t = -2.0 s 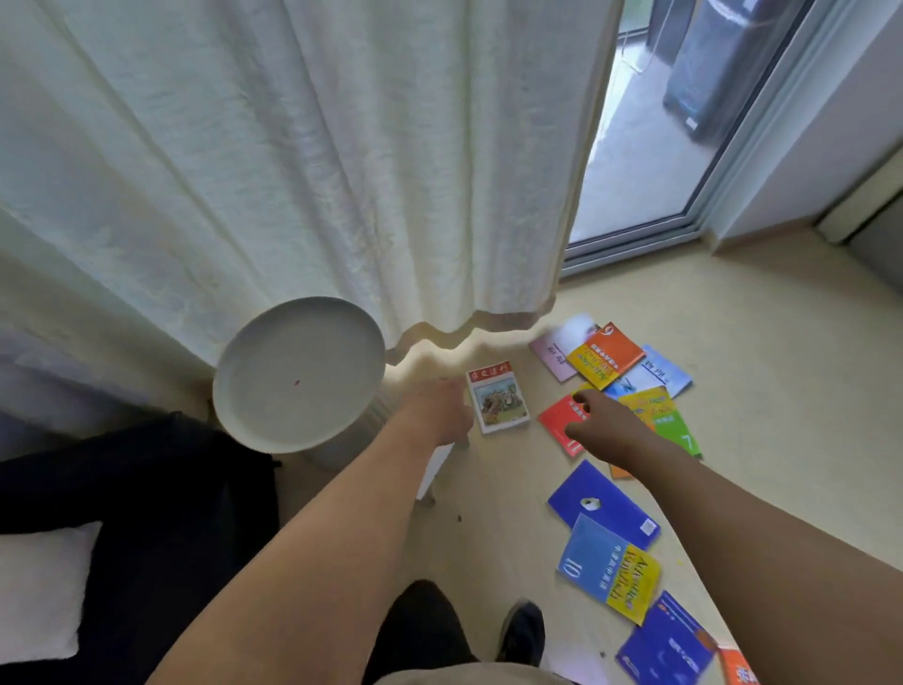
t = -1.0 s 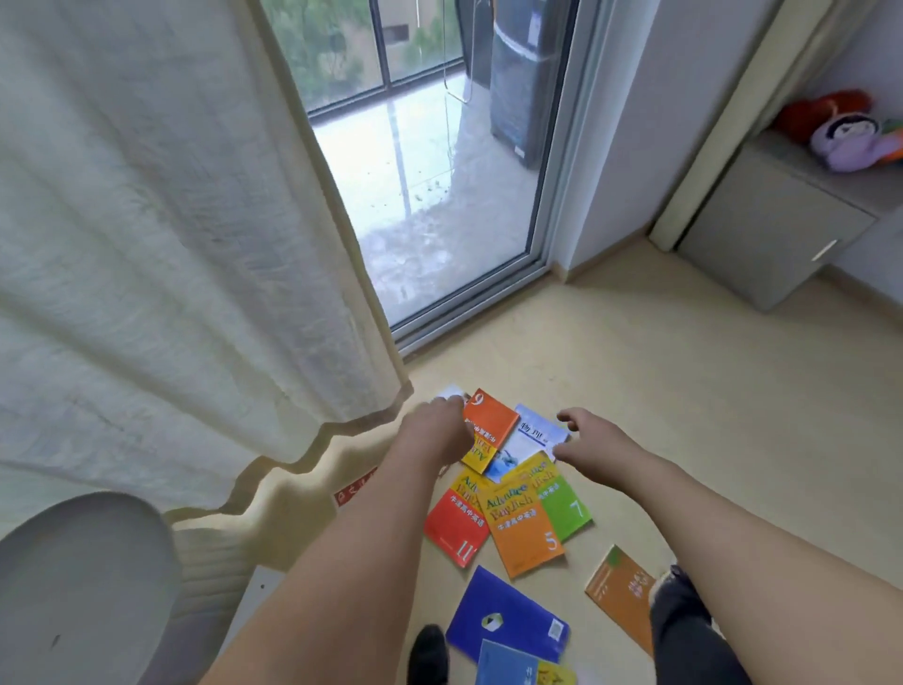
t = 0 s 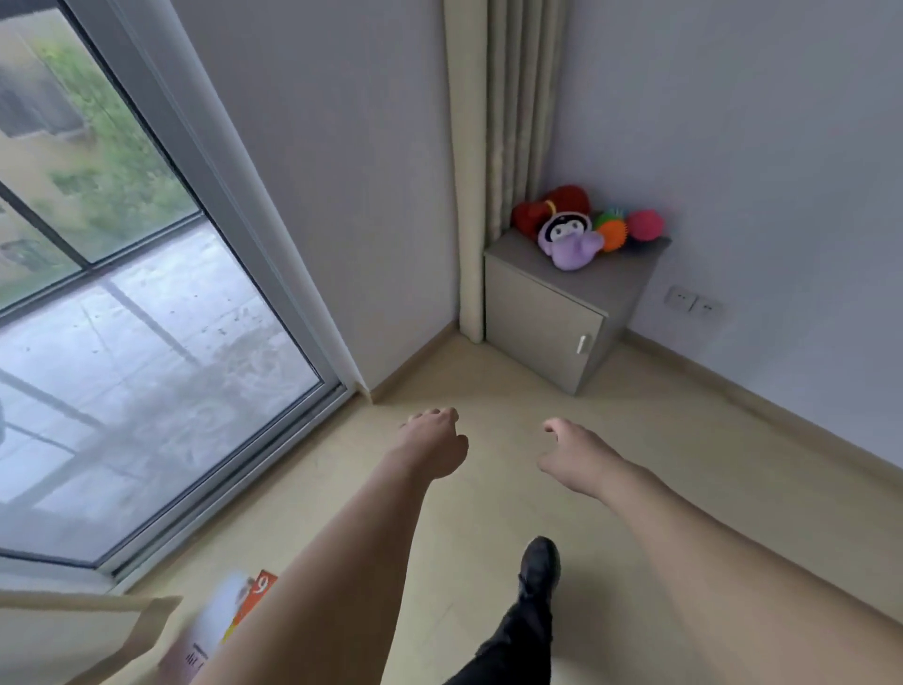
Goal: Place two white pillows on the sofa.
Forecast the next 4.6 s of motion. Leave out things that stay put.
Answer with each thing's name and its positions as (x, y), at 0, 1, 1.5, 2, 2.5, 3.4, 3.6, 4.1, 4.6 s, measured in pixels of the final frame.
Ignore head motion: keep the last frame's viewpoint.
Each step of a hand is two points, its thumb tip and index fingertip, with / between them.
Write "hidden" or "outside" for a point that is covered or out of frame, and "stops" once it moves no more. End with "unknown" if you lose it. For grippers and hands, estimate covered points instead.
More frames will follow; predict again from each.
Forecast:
left hand: (458, 435)/(449, 417) (702, 449)/(667, 437) (866, 599)/(800, 572) outside outside outside outside outside outside
right hand: (542, 454)/(544, 422) (778, 395)/(750, 375) outside/(878, 509) outside outside outside/(891, 680) outside outside unknown

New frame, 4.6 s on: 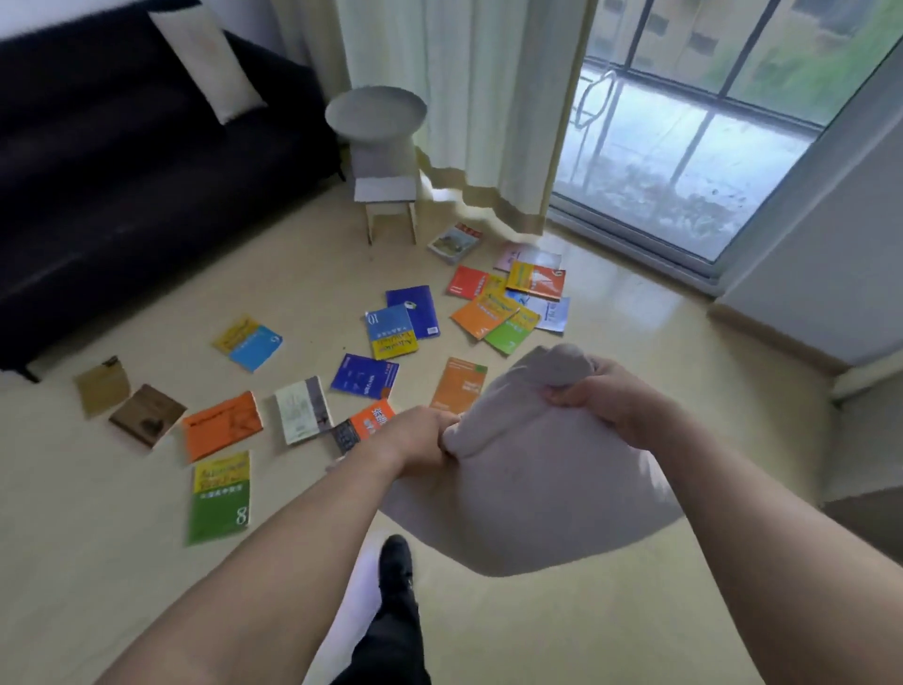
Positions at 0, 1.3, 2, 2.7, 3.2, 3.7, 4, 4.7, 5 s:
large white square pillow: (536, 477) (309, 198) (194, 120) (157, 88) (166, 77) (142, 91) (140, 111) (145, 128) (147, 128)
left hand: (453, 455)/(459, 457) (257, 142)/(267, 134) (130, 66)/(139, 64) (98, 21)/(101, 19) (106, 6)/(109, 5) (87, 19)/(88, 18) (85, 43)/(86, 44) (79, 54)/(77, 56) (84, 46)/(82, 45)
right hand: (552, 402)/(544, 384) (328, 135)/(319, 133) (179, 49)/(178, 51) (142, 9)/(137, 8) outside (123, 6)/(121, 9) (132, 30)/(122, 24) (125, 42)/(119, 38) (124, 41)/(129, 43)

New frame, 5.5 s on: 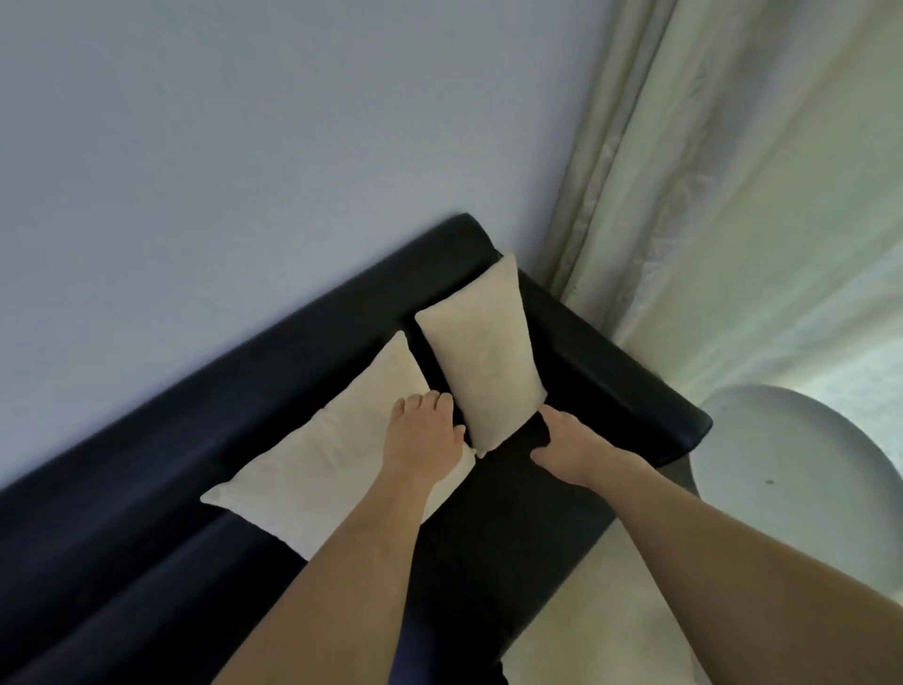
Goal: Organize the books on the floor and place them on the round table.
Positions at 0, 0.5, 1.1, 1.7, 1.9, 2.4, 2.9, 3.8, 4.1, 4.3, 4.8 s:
left hand: (461, 422)/(446, 392) (738, 615)/(709, 565) outside outside outside outside outside outside outside outside outside
right hand: (536, 453)/(542, 400) outside/(879, 669) outside outside outside outside outside outside outside outside outside

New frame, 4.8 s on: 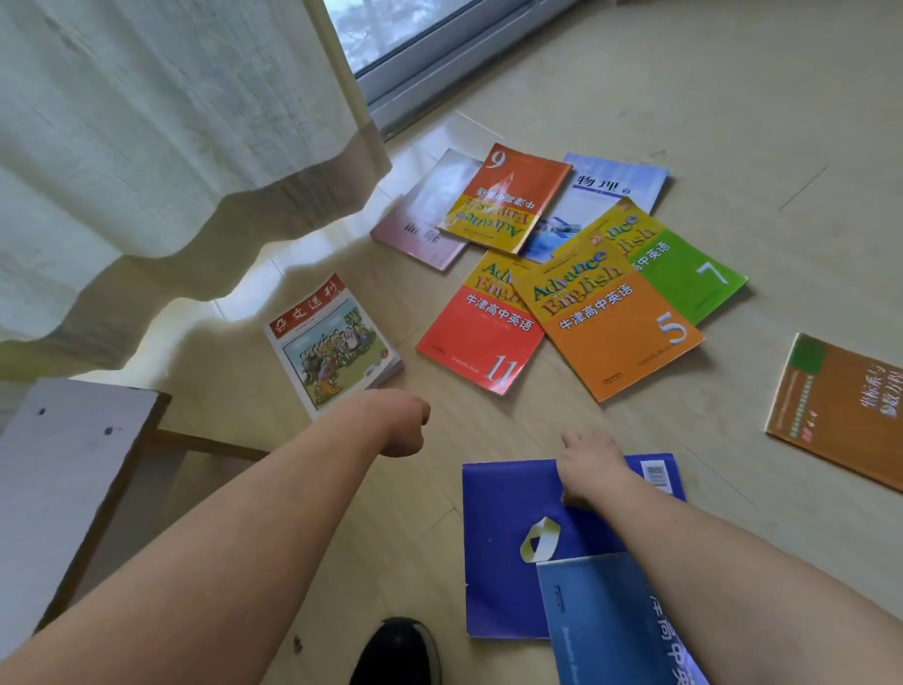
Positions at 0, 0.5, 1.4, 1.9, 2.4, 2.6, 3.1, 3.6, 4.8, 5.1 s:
dark blue math textbook: (557, 534) (559, 529) (631, 311) (606, 284) (544, 295) (563, 319) (539, 345) (514, 345) (487, 437) (476, 376)
pink physics textbook with lightning cover: (429, 209) (429, 209) (429, 209) (429, 209) (429, 209) (426, 205) (413, 216) (379, 192) (491, 321) (486, 257)
left hand: (410, 426)/(421, 411) (460, 433)/(472, 410) (536, 225)/(520, 228) (402, 242)/(395, 239) (446, 253)/(424, 241) (454, 259)/(426, 239) (401, 244)/(405, 242) (341, 153)/(346, 142) (454, 276)/(450, 273) (423, 188)/(435, 207)
right hand: (568, 489)/(569, 455) (571, 502)/(563, 448) (675, 273)/(671, 257) (586, 248)/(586, 230) (489, 243)/(499, 233) (483, 272)/(488, 262) (504, 321)/(570, 301) (531, 332)/(536, 329) (511, 302)/(526, 296) (500, 230)/(515, 226)

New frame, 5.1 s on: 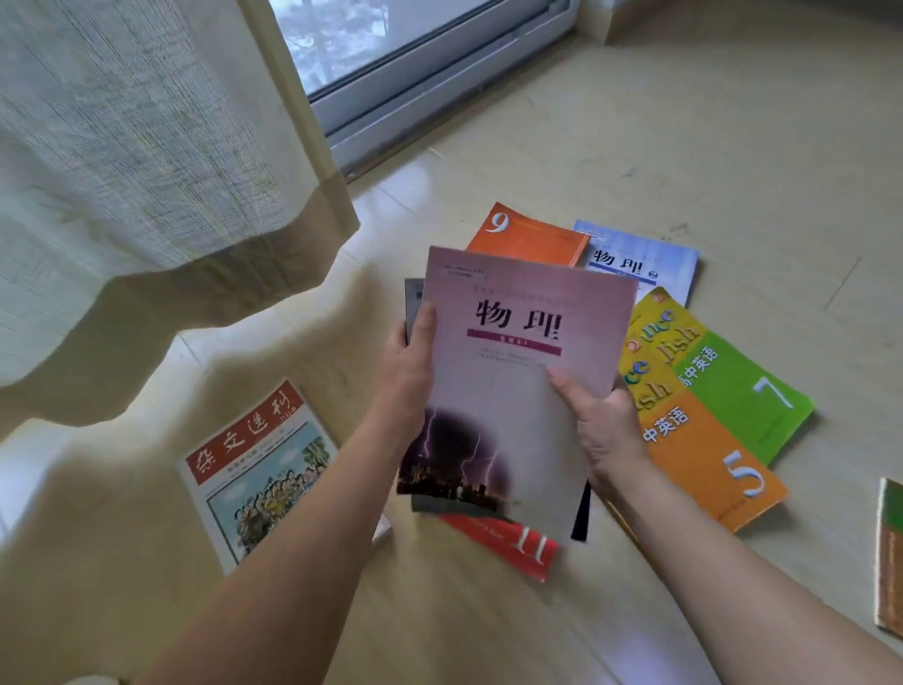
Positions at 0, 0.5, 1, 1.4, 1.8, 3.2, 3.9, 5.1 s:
left hand: (433, 303)/(443, 319) (460, 333)/(453, 351) unknown

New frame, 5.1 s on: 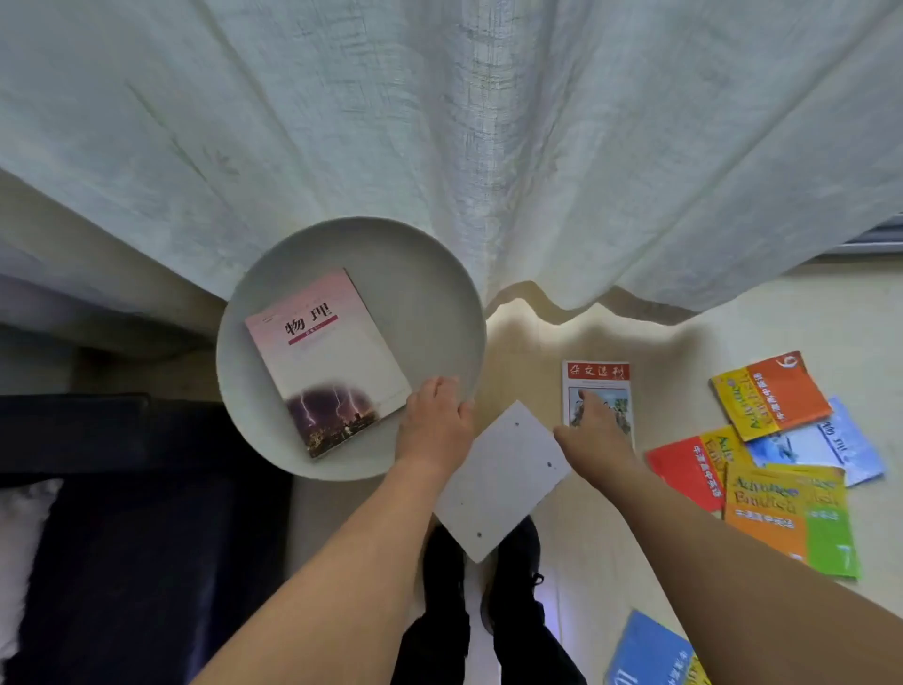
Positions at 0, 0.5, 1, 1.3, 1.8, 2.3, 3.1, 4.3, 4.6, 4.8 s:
light blue physics textbook with satellite cover: (821, 446) (821, 446) (821, 446) (821, 446) (821, 446) (821, 446) (807, 452) (802, 358) (708, 361) (686, 370)
left hand: (465, 396)/(453, 377) (607, 443)/(586, 420) (790, 439)/(763, 419) (800, 405)/(775, 394) (891, 402)/(857, 385) (790, 433)/(786, 415) (776, 436)/(779, 403) (699, 370)/(686, 352) (615, 386)/(571, 371) (607, 394)/(561, 388)
right hand: (560, 433)/(568, 406) (701, 494)/(694, 461) (884, 490)/(883, 477) (902, 453)/(900, 447) outside (859, 452)/(873, 463) (860, 453)/(858, 472) (857, 345)/(860, 336) (746, 338)/(745, 331) (716, 342)/(716, 338)

